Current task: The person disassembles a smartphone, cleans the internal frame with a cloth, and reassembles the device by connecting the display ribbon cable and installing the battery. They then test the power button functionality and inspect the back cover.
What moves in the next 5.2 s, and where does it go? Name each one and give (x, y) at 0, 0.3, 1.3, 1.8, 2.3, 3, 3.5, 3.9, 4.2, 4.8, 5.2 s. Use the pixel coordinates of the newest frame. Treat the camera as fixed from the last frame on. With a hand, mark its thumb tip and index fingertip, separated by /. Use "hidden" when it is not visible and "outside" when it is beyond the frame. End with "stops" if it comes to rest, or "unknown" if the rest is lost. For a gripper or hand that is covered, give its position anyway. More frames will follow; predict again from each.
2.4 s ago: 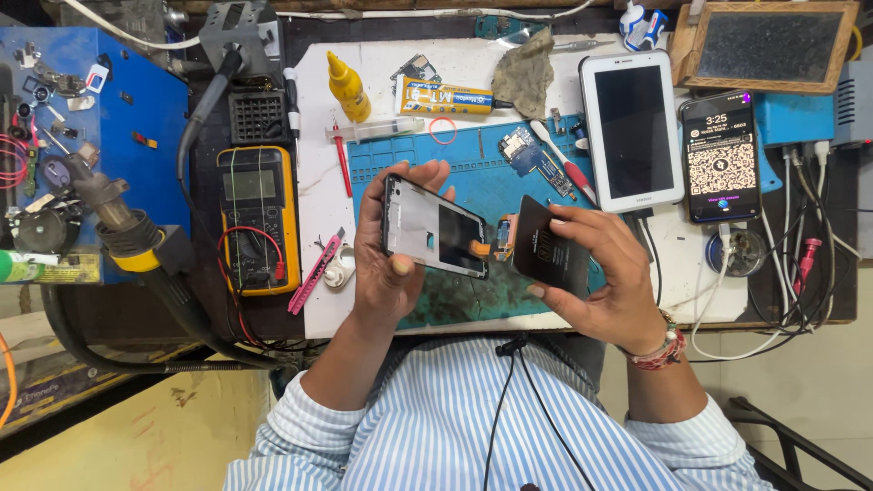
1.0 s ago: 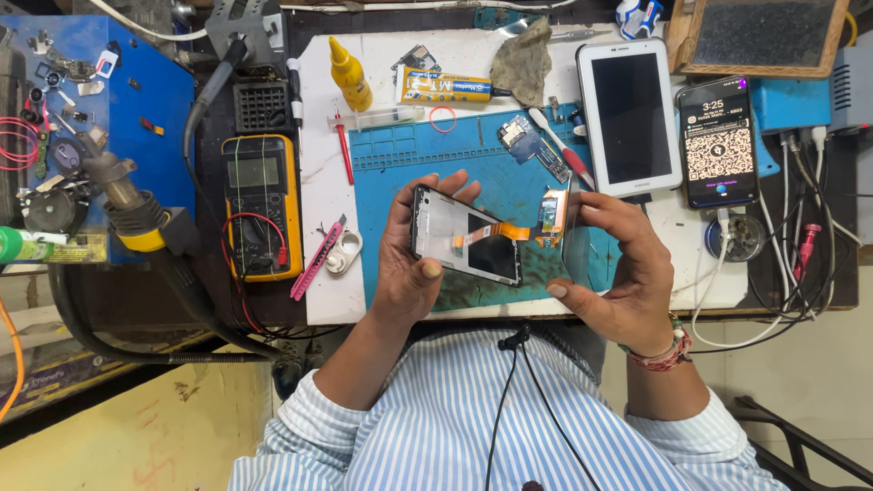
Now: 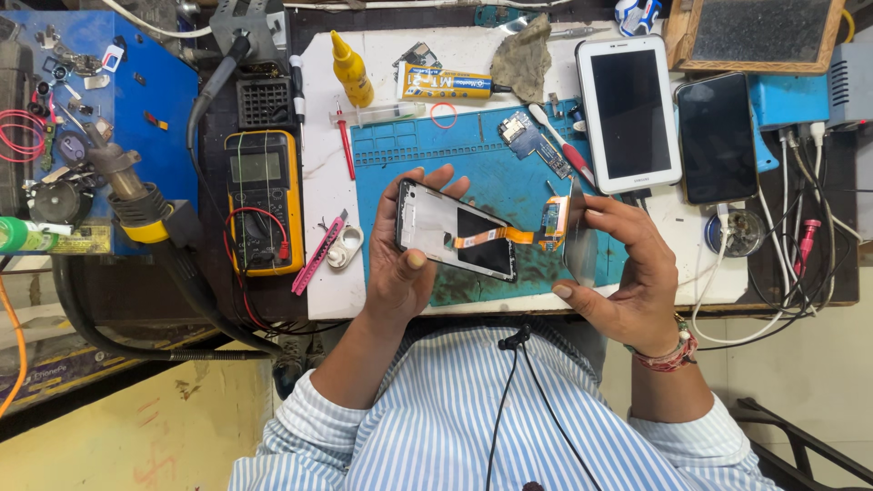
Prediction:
smartphone chassis with circuit board: (457, 233) (461, 237) (479, 249) (462, 240) (466, 243) (488, 262) (493, 264) (493, 266) (492, 267) (488, 228) (527, 236)
black display panel with ribbon cable: (570, 235) (570, 237) (559, 241) (587, 249) (584, 245) (513, 263) (503, 264) (500, 266) (497, 267) (488, 225) hidden
left hand: (414, 261)/(419, 172) (426, 265)/(427, 177) (467, 299)/(457, 198) (432, 280)/(430, 181) (449, 291)/(439, 189) (484, 319)/(475, 210) (483, 319)/(479, 212) (482, 322)/(479, 213) (476, 319)/(478, 213) (443, 235)/(454, 223) (516, 319)/(523, 281)

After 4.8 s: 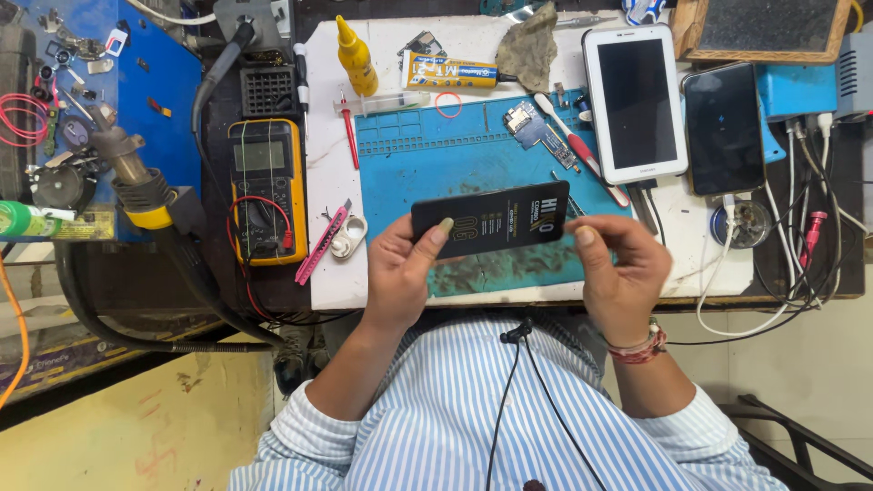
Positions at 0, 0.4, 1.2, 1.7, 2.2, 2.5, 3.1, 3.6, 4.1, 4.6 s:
smartphone chassis with circuit board: (491, 222) (531, 231) (509, 248) (514, 246) (514, 252) (512, 255) (512, 257) (511, 251) (505, 267) (515, 256)
left hand: (446, 229)/(457, 218) (519, 313)/(526, 275) (491, 246)/(504, 225) (501, 251)/(506, 222) (502, 258)/(507, 222) (504, 267)/(513, 227) (503, 270)/(508, 227) (509, 278)/(501, 230) (497, 262)/(505, 259) (507, 290)/(511, 253)
right hand: (568, 235)/(573, 214) (557, 229)/(530, 223) (535, 244)/(524, 222) (519, 233)/(522, 202) (518, 239)/(534, 195) (515, 238)/(525, 197) (514, 239)/(529, 197) (531, 219)/(531, 201) (526, 234)/(525, 218) (536, 227)/(535, 209)

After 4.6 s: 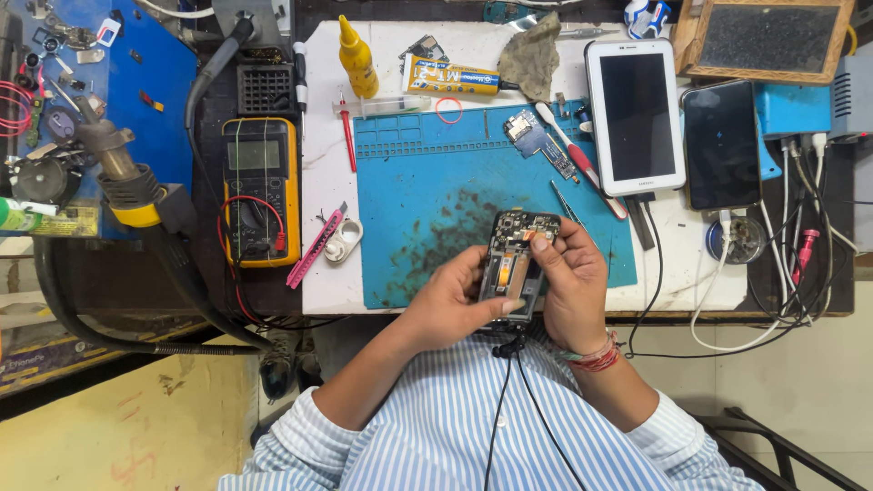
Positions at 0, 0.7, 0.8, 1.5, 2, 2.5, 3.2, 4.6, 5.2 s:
smartphone chassis with circuit board: (516, 267) (495, 233) (497, 232) (498, 234) (497, 236) (498, 241) (509, 250) (492, 274) (488, 261)
left hand: (506, 301)/(512, 264) (491, 279)/(502, 234) (491, 278)/(503, 233) (497, 286)/(505, 240) (496, 281)/(504, 242) (497, 285)/(504, 247) (497, 295)/(506, 251) (482, 259)/(487, 255) (473, 248)/(478, 244)
right hand: (539, 239)/(537, 221) (478, 332)/(490, 254) (474, 330)/(490, 250) (466, 299)/(490, 223) (480, 287)/(499, 216) (477, 278)/(495, 223) (527, 238)/(515, 226) (507, 270)/(496, 253) (502, 268)/(492, 260)

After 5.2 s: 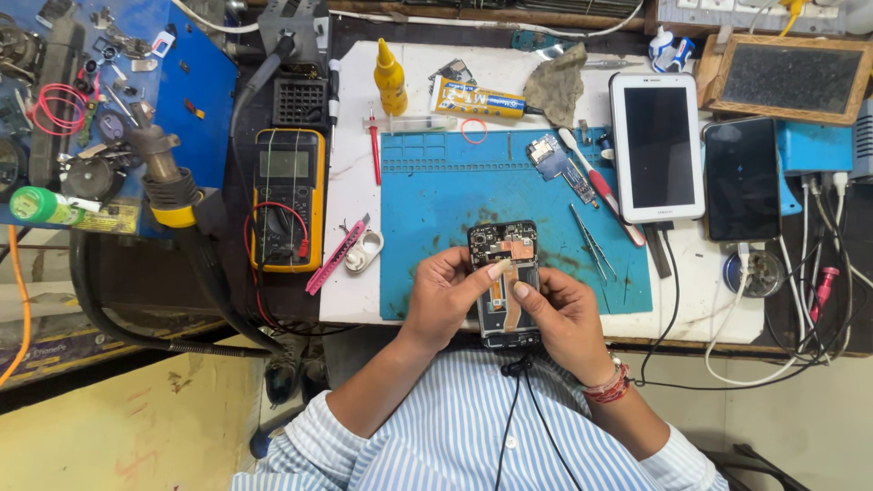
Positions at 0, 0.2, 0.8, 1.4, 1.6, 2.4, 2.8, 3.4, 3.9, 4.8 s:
smartphone chassis with circuit board: (506, 282) (499, 284) (462, 272) (416, 273) (402, 270) (425, 283) (436, 286) (455, 261) stops
white phone battery with yellow edges: hidden hidden hidden (318, 215) (318, 215) (403, 158) (493, 177) (530, 224) (496, 259) (466, 268)
black phone back frame with camera cover: hidden hidden hidden (339, 177) (339, 177) (423, 122) (487, 153) (500, 148) stops
left hand: (493, 268)/(498, 265) (489, 264)/(494, 264) (446, 274)/(472, 242) (403, 268)/(416, 228) (390, 262)/(404, 222) (421, 291)/(429, 260) (414, 286)/(444, 244) (409, 240)/(460, 210) (466, 281)/(466, 217) (467, 291)/(470, 233)
right hand: (520, 290)/(509, 281) (515, 292)/(504, 283) (520, 279)/(527, 247) (436, 276)/(435, 210) (447, 256)/(446, 212) (428, 162)/(418, 164) (501, 167)/(503, 158) (535, 211)/(543, 187) (500, 267)/(502, 239) (468, 267)/(490, 215)

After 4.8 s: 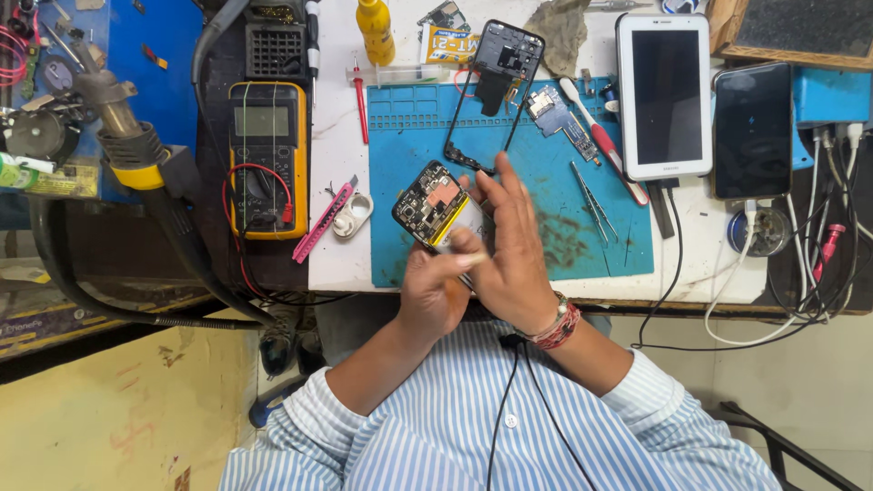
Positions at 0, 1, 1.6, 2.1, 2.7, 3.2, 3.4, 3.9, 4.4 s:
smartphone chassis with circuit board: (445, 221) (482, 248) (482, 242) (471, 243) (495, 238) (498, 217) stops
white phone battery with yellow edges: (461, 232) (492, 265) (489, 259) (474, 260) (480, 248) (488, 216) stops
black phone back frame with camera cover: (492, 98) (492, 98) (492, 98) (492, 98) (527, 84) (508, 114) (493, 130) (510, 216) (505, 220)
left hand: (461, 256)/(465, 194) (499, 270)/(510, 252) (503, 263)/(508, 211) (479, 255)/(482, 207) (494, 252)/(499, 217) (480, 182)/(479, 159) (461, 187)/(461, 164) (482, 291)/(485, 199) (513, 278)/(503, 204)
right hand: (463, 230)/(487, 174) (498, 226)/(505, 202) (511, 252)/(499, 218) (529, 150)/(540, 138) (548, 95)/(548, 116) (532, 148)/(532, 166) (586, 155)/(564, 165) (570, 208)/(568, 188) (555, 214)/(561, 196)

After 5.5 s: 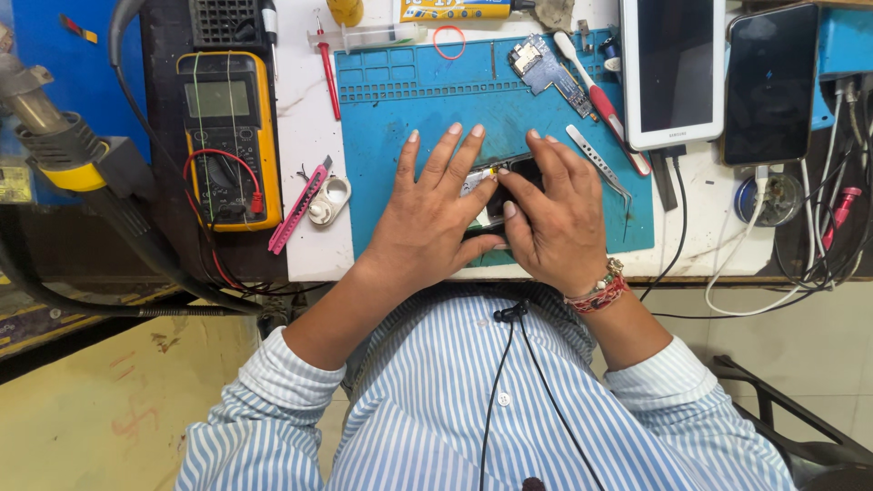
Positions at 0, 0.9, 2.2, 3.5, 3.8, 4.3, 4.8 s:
left hand: (501, 245)/(492, 178) (497, 236)/(486, 179) (499, 235)/(488, 177) (491, 238)/(479, 163) (487, 238)/(469, 156) (476, 242)/(457, 164) (477, 235)/(450, 163)
right hand: (511, 205)/(506, 172) (524, 196)/(520, 162) (510, 168)/(533, 115) (537, 187)/(555, 156) (525, 210)/(545, 175) (527, 217)/(533, 187) (521, 220)/(532, 186)

